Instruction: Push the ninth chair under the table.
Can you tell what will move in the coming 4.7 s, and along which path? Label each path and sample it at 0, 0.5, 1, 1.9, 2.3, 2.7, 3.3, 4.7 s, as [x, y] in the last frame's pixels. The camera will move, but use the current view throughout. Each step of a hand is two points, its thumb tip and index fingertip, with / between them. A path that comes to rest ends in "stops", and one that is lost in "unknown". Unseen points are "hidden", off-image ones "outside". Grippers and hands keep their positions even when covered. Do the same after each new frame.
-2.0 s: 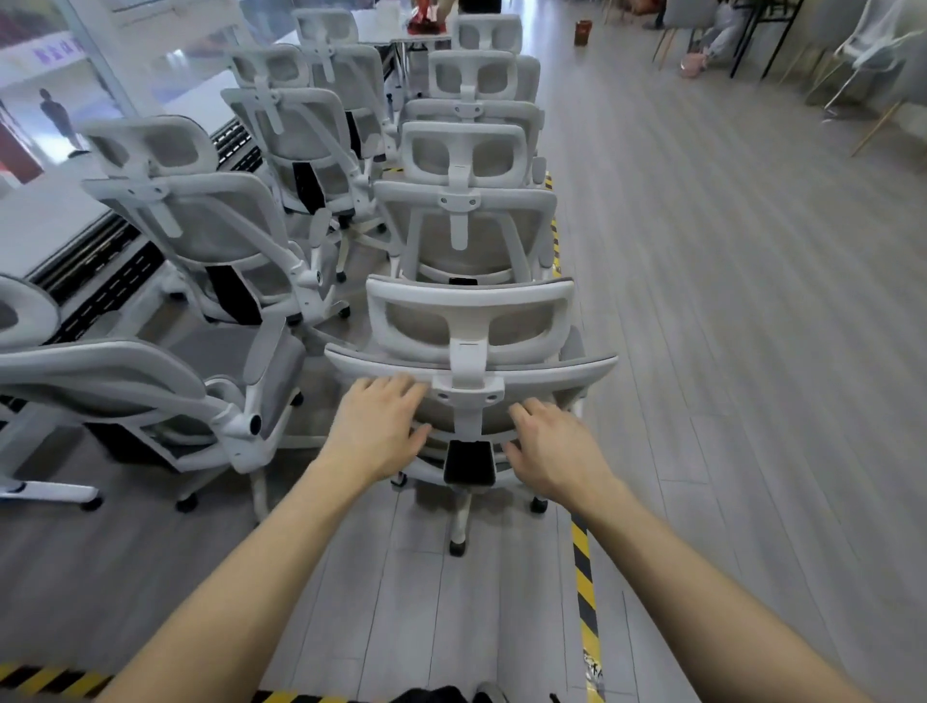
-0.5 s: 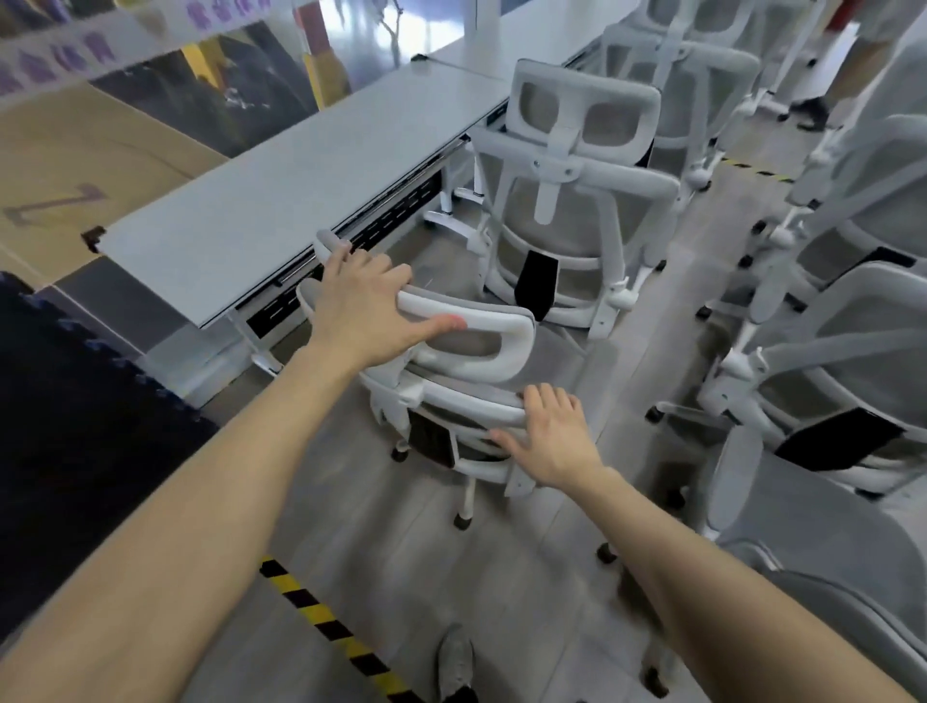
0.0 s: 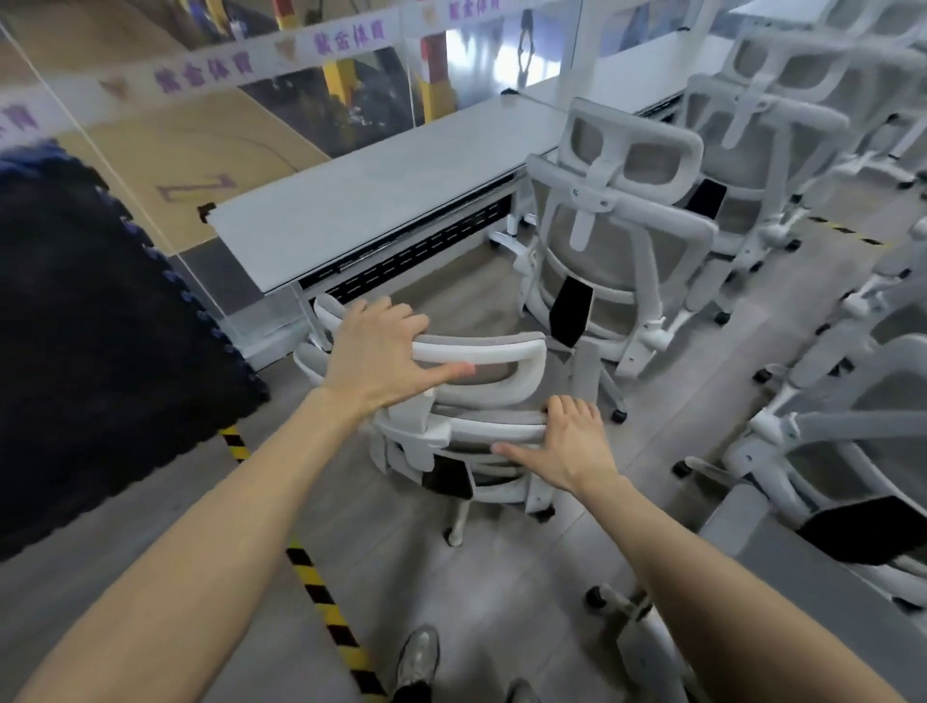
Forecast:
white office chair with grey mesh: [442, 423] [439, 416] [399, 339] [410, 300] [431, 309] [459, 320] [448, 315] [425, 319]
left hand: [472, 365]/[412, 352] [428, 342]/[378, 333] [397, 264]/[353, 266] [419, 207]/[382, 217] [451, 214]/[416, 221] [487, 221]/[449, 226] [479, 204]/[441, 205] [452, 196]/[419, 203]
right hand: [496, 444]/[547, 424] [511, 415]/[549, 387] [465, 320]/[492, 302] [466, 262]/[469, 246] [494, 263]/[492, 246] [526, 275]/[527, 255] [519, 259]/[518, 241] [491, 246]/[495, 226]

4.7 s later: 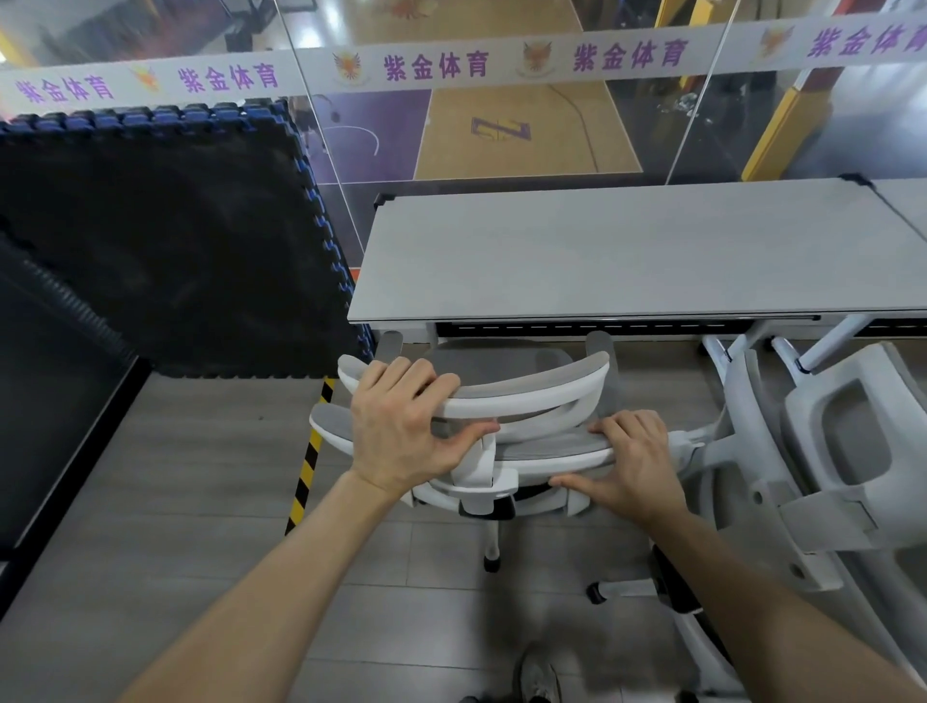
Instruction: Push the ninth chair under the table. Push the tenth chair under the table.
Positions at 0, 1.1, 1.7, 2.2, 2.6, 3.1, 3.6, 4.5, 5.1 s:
white office chair with grey mesh: [478, 449] [483, 451] [489, 449] [637, 447] stops
white office chair with grey mesh: [818, 507] [818, 507] [841, 553] [804, 587] [826, 565] [882, 504] [899, 457] outside outside
left hand: [494, 409]/[442, 391] [509, 419]/[455, 394] [570, 429]/[555, 376] outside outside outside outside outside outside
right hand: [555, 475]/[598, 435] [561, 485]/[604, 439] [774, 581]/[785, 594] [893, 685]/outside outside outside outside outside outside

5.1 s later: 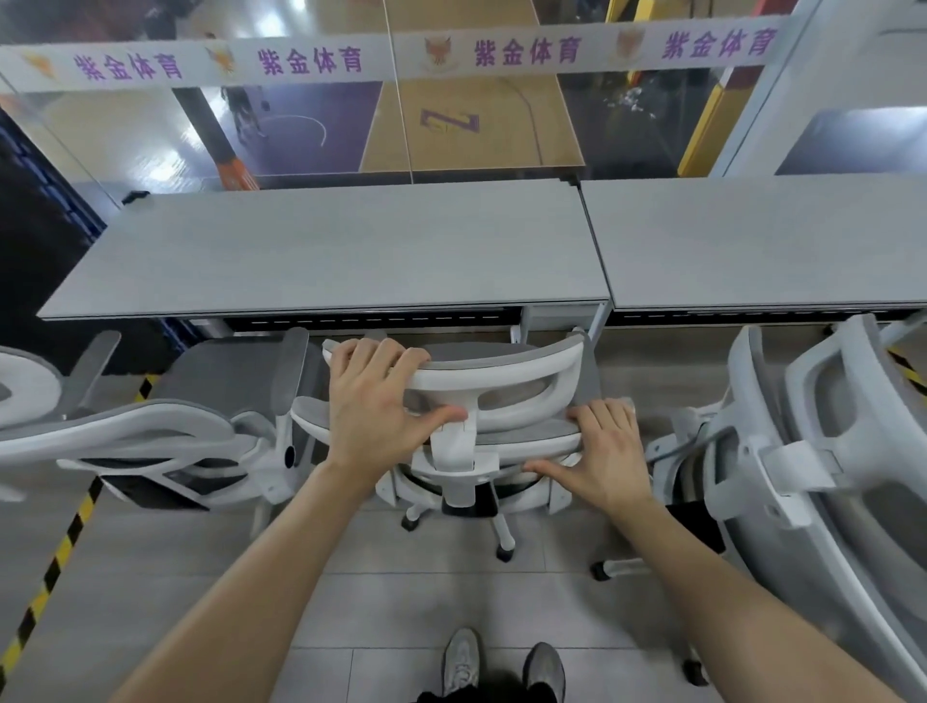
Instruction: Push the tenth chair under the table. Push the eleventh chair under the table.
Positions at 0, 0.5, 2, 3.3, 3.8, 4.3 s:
white office chair with grey mesh: [461, 438] [461, 425] [457, 425] [497, 427] stops
white office chair with grey mesh: [811, 478] [811, 478] [811, 478] [783, 545] [815, 553] [834, 507]
left hand: [468, 401]/[415, 367] [463, 387]/[414, 354] [470, 368]/[428, 342] outside/[901, 469] outside/[921, 501] outside
right hand: [527, 462]/[573, 425] [521, 446]/[565, 410] [534, 440]/[563, 405] [885, 662]/outside outside outside

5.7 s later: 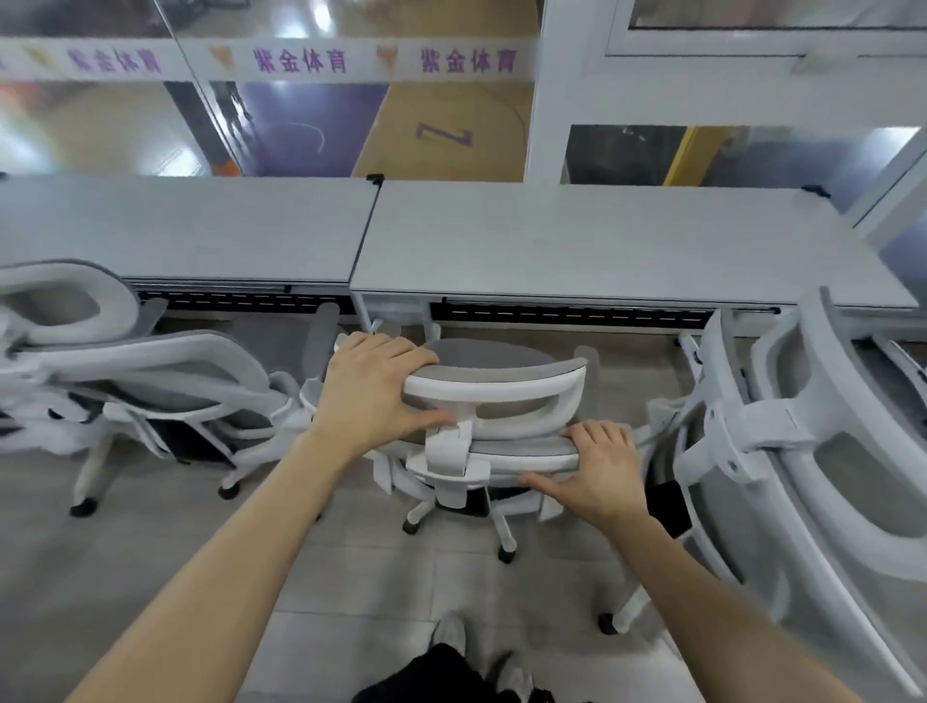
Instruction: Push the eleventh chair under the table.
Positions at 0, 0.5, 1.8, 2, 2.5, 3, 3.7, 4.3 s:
white office chair with grey mesh: [130, 380] [130, 380] [130, 380] [130, 380] [97, 372] stops
white office chair with grey mesh: [471, 446] [469, 410] [471, 387] [472, 384] [478, 382] [486, 394] [490, 396] [494, 398]
left hand: [457, 416]/[429, 365] [476, 383]/[443, 345] [473, 360]/[445, 319] [411, 332]/[409, 299] [268, 353]/[272, 337] [208, 356]/[229, 330] [208, 360]/[228, 333] [203, 357]/[224, 337]
right hand: [522, 475]/[565, 437] [536, 437]/[576, 399] [546, 401]/[570, 384] [506, 382]/[517, 398] [321, 372]/[328, 354] [355, 378]/[363, 374] [354, 380]/[367, 374] [346, 380]/[359, 370]

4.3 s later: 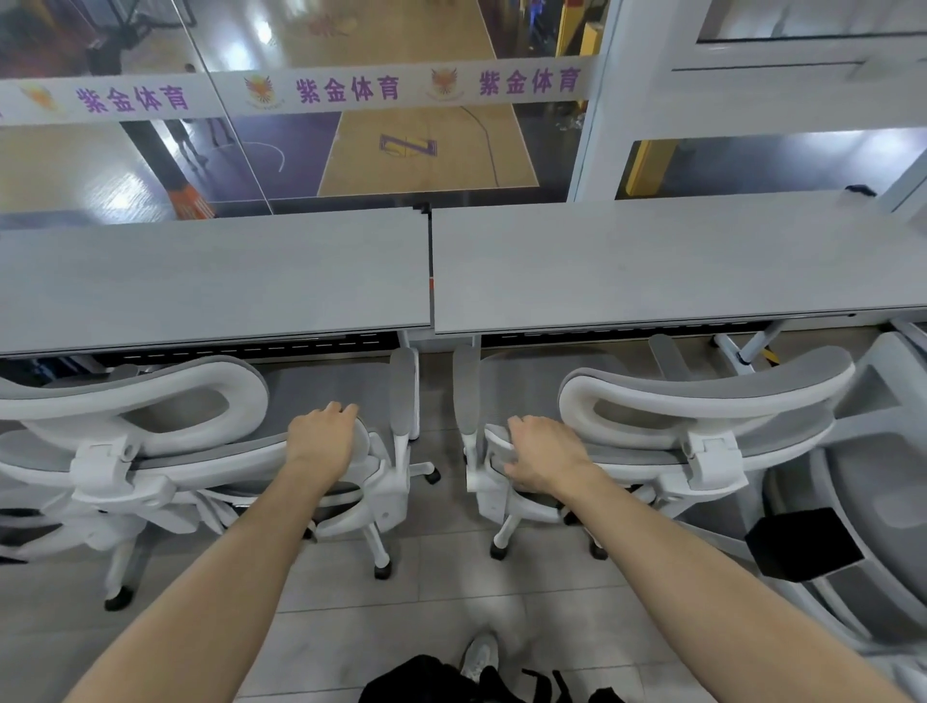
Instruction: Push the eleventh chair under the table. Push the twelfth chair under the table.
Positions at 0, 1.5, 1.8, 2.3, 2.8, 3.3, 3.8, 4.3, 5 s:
white office chair with grey mesh: [669, 452] [771, 442] stops
white office chair with grey mesh: [857, 500] outside outside outside outside outside outside outside outside
left hand: [333, 440]/[348, 413] outside outside outside outside outside outside outside outside
right hand: [510, 451]/[519, 438] outside outside outside outside outside outside outside outside

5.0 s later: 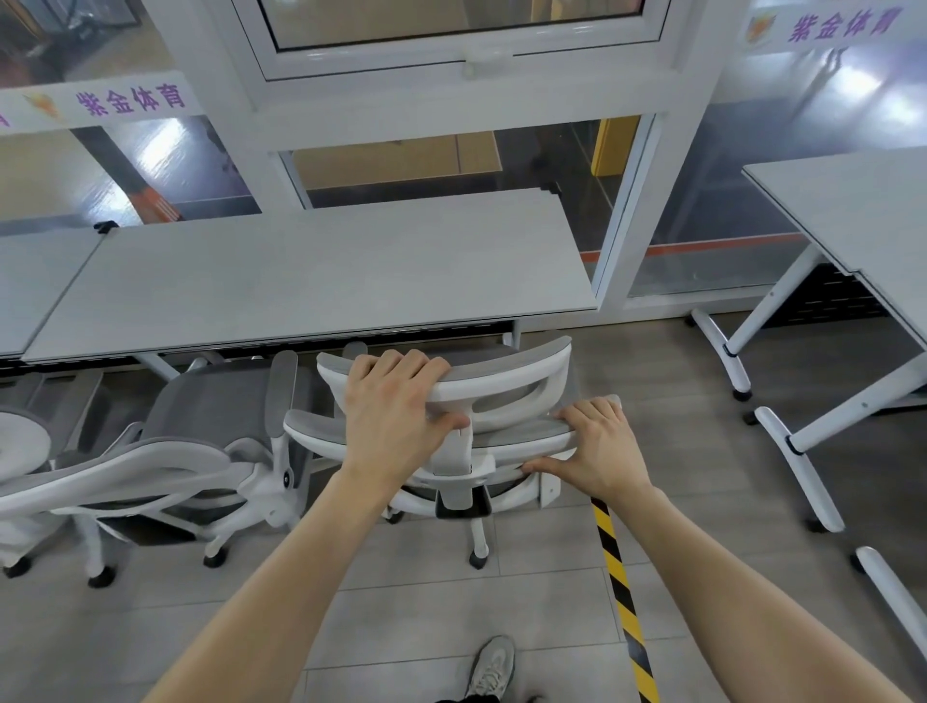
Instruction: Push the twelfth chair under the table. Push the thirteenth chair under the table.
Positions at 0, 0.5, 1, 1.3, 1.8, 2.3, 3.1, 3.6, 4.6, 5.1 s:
white office chair with grey mesh: [123, 478] [123, 478] [123, 478] [123, 478] [123, 478] [123, 478] outside outside [0, 497] [64, 472]
white office chair with grey mesh: [456, 438] [461, 435] [455, 447] [454, 448] [468, 442] [465, 449] [454, 431] [449, 435] [437, 433] [450, 456]
left hand: [466, 418]/[435, 377] [472, 413]/[440, 374] [463, 426]/[430, 385] [467, 425]/[437, 382] [481, 421]/[450, 376] [326, 459]/[318, 432] [160, 462]/[171, 447] [159, 466]/[171, 449] [158, 470]/[169, 448] [124, 652]/[115, 634]
right hand: [524, 461]/[557, 423] [525, 458]/[561, 415] [519, 470]/[557, 427] [521, 471]/[560, 429] [534, 462]/[569, 416] [385, 506]/[396, 511] [338, 441]/[330, 426] [339, 439]/[333, 426] [326, 438]/[327, 426] [244, 552]/[249, 533]

